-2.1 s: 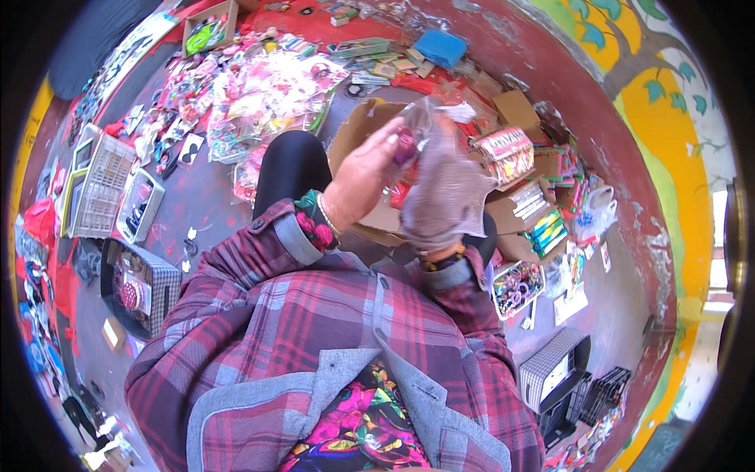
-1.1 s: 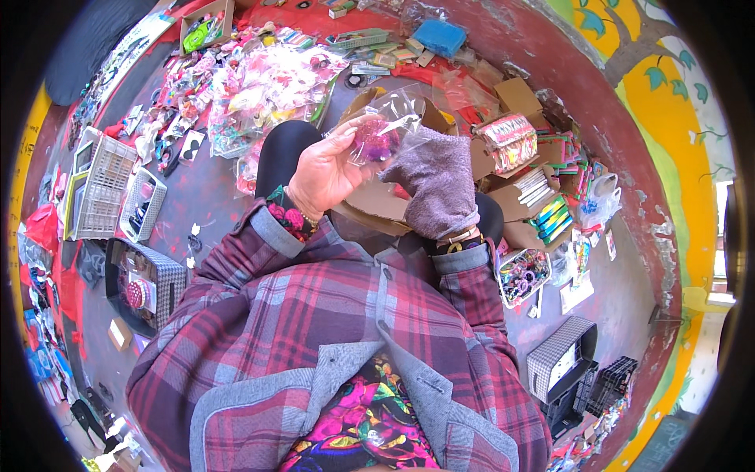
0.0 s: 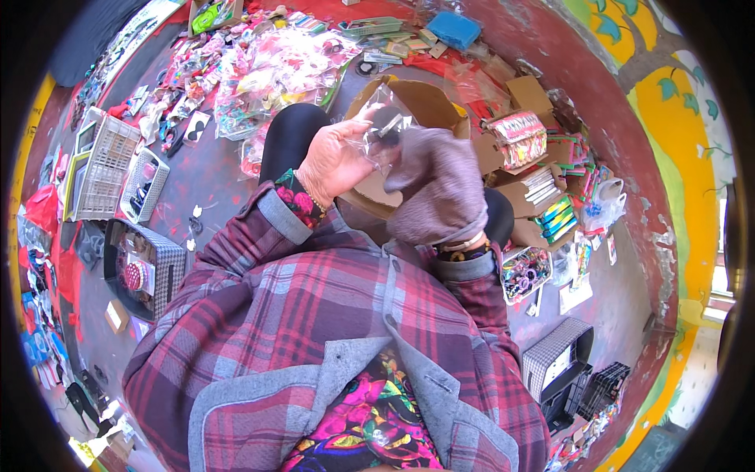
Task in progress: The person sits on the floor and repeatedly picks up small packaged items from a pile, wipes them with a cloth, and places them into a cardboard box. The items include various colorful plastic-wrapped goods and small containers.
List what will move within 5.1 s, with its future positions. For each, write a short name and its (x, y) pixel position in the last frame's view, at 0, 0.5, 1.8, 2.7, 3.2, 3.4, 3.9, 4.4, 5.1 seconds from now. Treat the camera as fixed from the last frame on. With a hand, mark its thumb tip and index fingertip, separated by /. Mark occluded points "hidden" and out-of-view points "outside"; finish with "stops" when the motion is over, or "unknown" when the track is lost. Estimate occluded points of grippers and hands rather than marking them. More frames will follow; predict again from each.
mauve wiping cloth: (438, 185) (426, 176) (344, 124) (357, 55) (348, 53) (354, 43) (360, 55) (334, 84) (371, 88)
magenta hair ornament in clear bag: (385, 127) (389, 188) (368, 106) (443, 93) (385, 188) (379, 191) (378, 179) hidden hidden
left hand: (364, 121)/(390, 107) (411, 176)/(432, 149) (331, 104)/(362, 95) (311, 27)/(346, 23) (306, 43)/(333, 31) (311, 43)/(339, 34) (334, 44)/(353, 43) (370, 56)/(385, 53) (443, 107)/(448, 90)
right hand: (405, 181)/(405, 155) (398, 155)/(409, 123) (435, 168)/(434, 160) (457, 98)/(455, 98) (395, 188)/(394, 186) (389, 188)/(386, 189) (392, 159)/(389, 160) (375, 118)/(347, 115) (347, 173)/(333, 148)

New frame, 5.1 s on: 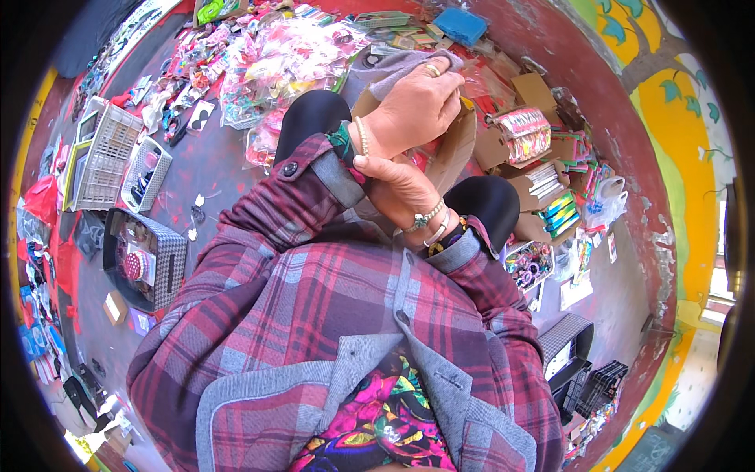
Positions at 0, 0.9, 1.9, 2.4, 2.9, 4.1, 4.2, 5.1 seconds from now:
mauve wiping cloth: (389, 73) (462, 116) (455, 103) (402, 66) (386, 85) (395, 78) (392, 77) (443, 114)
left hand: (459, 94)/(463, 79) (461, 85)/(468, 86) (461, 68)/(467, 67) (460, 91)/(465, 71) (456, 86)/(459, 77) (458, 96)/(461, 88) (462, 98)/(465, 85) (442, 71)/(452, 73)
right hand: (367, 153)/(350, 129) (347, 162)/(342, 130) (370, 159)/(350, 118) (402, 123)/(370, 110) (347, 154)/(338, 132) (371, 157)/(344, 129) (412, 136)/(353, 121) (356, 159)/(337, 144)

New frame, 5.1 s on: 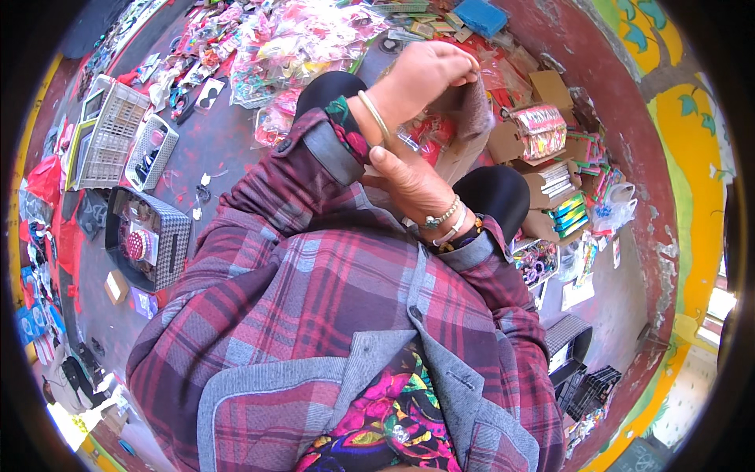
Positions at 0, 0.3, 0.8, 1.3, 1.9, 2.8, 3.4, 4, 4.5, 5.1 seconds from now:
mauve wiping cloth: (467, 106) (446, 88) (444, 112) (421, 130) (426, 135) (425, 122) (436, 130) (449, 138) (406, 165) (464, 126)
left hand: (470, 62)/(479, 65) (426, 30)/(440, 32) (439, 83)/(443, 91) (431, 105)/(434, 112) (433, 110)/(435, 115) (422, 90)/(427, 93) (438, 106)/(440, 112) (441, 123)/(450, 127) (432, 139)/(446, 140) (454, 135)/(457, 126)
right hand: (377, 147)/(356, 129) (409, 127)/(403, 121) (395, 150)/(401, 143) (396, 155)/(400, 150) (404, 153)/(399, 152) (409, 165)/(403, 169) (404, 146)/(405, 139) (475, 133)/(476, 127) (430, 156)/(424, 130) (486, 123)/(490, 119)

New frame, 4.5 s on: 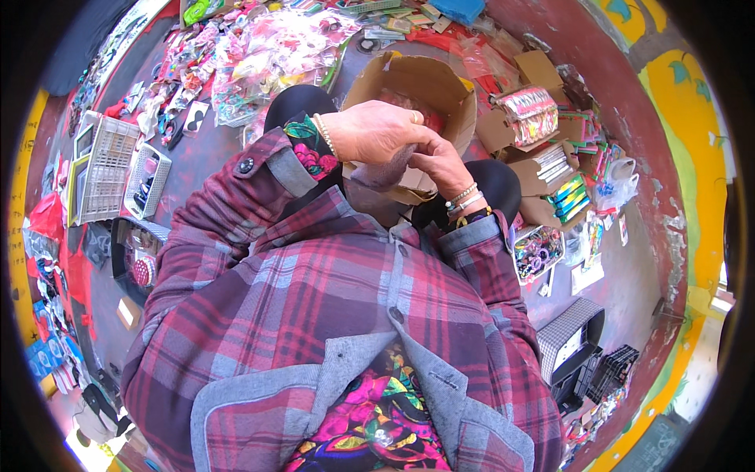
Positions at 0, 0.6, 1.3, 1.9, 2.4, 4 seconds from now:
mauve wiping cloth: (383, 171) (439, 123) (483, 115) (447, 99) (431, 95) (445, 132)
dark pink ornament in clear bag: (330, 24) (330, 24) (330, 24) (330, 24) (330, 24) (407, 152)
left hand: (405, 142)/(420, 142) (427, 135)/(429, 125) (364, 94)/(373, 85) (318, 31)/(309, 19) (309, 26)/(314, 16) (422, 140)/(413, 141)
right hand: (408, 158)/(400, 132) (463, 116)/(468, 112) (452, 112)/(453, 97) (424, 97)/(417, 83) (414, 103)/(402, 93) (464, 115)/(438, 109)

